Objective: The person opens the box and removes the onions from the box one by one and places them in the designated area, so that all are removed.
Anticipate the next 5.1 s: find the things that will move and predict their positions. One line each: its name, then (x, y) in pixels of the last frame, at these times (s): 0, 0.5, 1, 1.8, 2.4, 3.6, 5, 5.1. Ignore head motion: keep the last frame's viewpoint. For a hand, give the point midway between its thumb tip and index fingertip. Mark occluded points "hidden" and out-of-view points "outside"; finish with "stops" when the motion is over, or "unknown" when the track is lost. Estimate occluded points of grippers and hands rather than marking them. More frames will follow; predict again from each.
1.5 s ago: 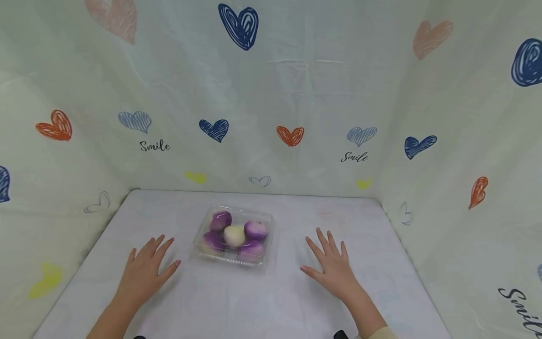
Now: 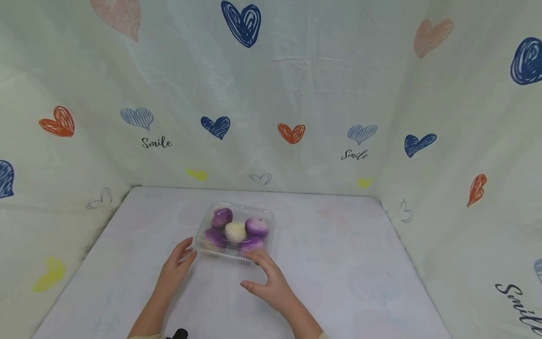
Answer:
clear plastic clamshell box: (235, 233) (245, 232) (252, 234) (258, 235) (259, 235) (259, 236) (251, 234) (251, 234)
white-topped onion: (235, 232) (246, 231) (252, 232) (259, 234) (259, 234) (259, 234) (251, 234) (251, 234)
oval purple onion: (252, 246) (266, 242) (274, 237) (281, 233) (281, 233) (281, 233) (274, 231) (274, 231)
left hand: (189, 247) (201, 254) (213, 262) (227, 271) (231, 275) stops

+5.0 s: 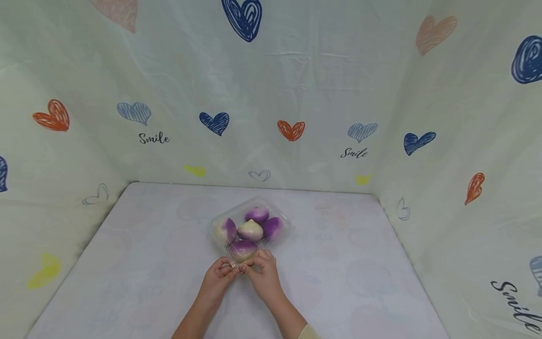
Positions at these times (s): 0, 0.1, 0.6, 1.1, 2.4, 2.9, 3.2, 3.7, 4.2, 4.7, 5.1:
clear plastic clamshell box: (250, 232) (250, 232) (248, 234) (243, 235) (228, 232) (228, 230) stops
white-topped onion: (250, 231) (250, 231) (248, 233) (241, 234) (229, 230) (227, 228) stops
oval purple onion: (273, 228) (273, 228) (270, 234) (265, 238) (248, 244) (243, 244) (241, 245) stops
left hand: (233, 271) (232, 271) (221, 270) (206, 268) (185, 251) (182, 252) (192, 258) (214, 266) (231, 272) (238, 271) (240, 269)
right hand: (235, 271) (234, 272) (239, 271) (254, 271) (259, 263) (250, 266) (245, 269) stops

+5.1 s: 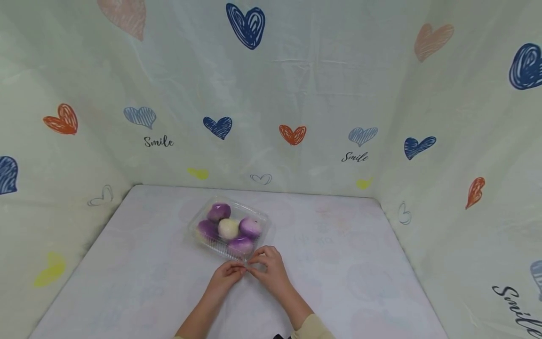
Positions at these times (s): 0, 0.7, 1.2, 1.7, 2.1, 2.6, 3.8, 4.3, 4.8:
clear plastic clamshell box: (229, 230) (228, 231) (229, 231) (230, 231) (230, 231) (227, 234) (221, 241) (221, 240) (223, 235)
white-topped onion: (229, 229) (229, 229) (228, 229) (229, 229) (229, 228) (227, 233) (220, 243) stops
oval purple onion: (240, 247) (240, 247) (239, 248) (240, 248) (240, 247) (239, 252) (237, 260) (238, 254) (238, 254)
left hand: (241, 271) (237, 270) (236, 269) (236, 269) (237, 268) (233, 271) (176, 259) (183, 257) (185, 257)
right hand: (243, 270) (242, 270) (241, 269) (242, 268) (242, 268) (244, 268) (250, 256) (257, 236) (262, 211)

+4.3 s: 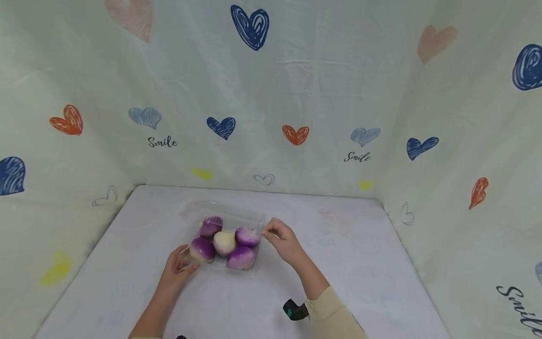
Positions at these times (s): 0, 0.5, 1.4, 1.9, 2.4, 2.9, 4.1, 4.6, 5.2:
left hand: (187, 257) (188, 257) (183, 253) (183, 250) (183, 249) (183, 252) (176, 261) stops
right hand: (260, 236) (265, 211) (266, 184) (263, 176) (261, 176) (257, 184) (229, 238) (222, 243) (215, 247)

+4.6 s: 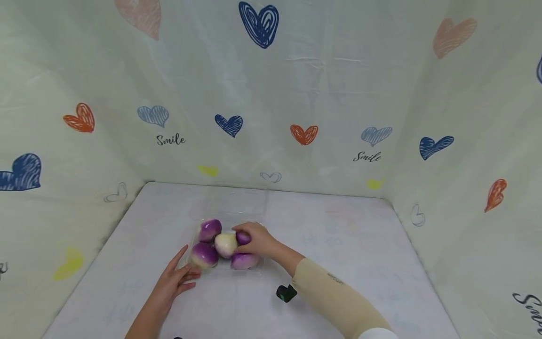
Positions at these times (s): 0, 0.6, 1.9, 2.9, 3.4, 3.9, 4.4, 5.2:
white-topped onion: (226, 245) (226, 244) (231, 236) (269, 220) (280, 221) (282, 222) (280, 222) (276, 222)
right hand: (229, 242) (222, 246) (226, 236) (265, 216) (277, 218) (278, 220) (276, 222) (272, 224)

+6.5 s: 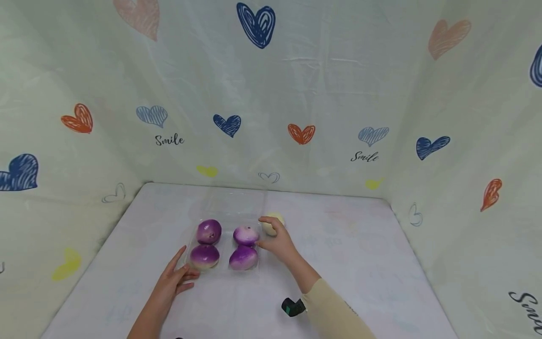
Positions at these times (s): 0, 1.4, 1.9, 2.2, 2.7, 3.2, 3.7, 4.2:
oval purple onion: (243, 258) (243, 257) (240, 258) (240, 258) (243, 250) (263, 237) (280, 231) (295, 228)
right hand: (254, 233) (238, 260) (238, 260) (238, 259) (243, 248) (263, 236) (282, 231) (296, 227)

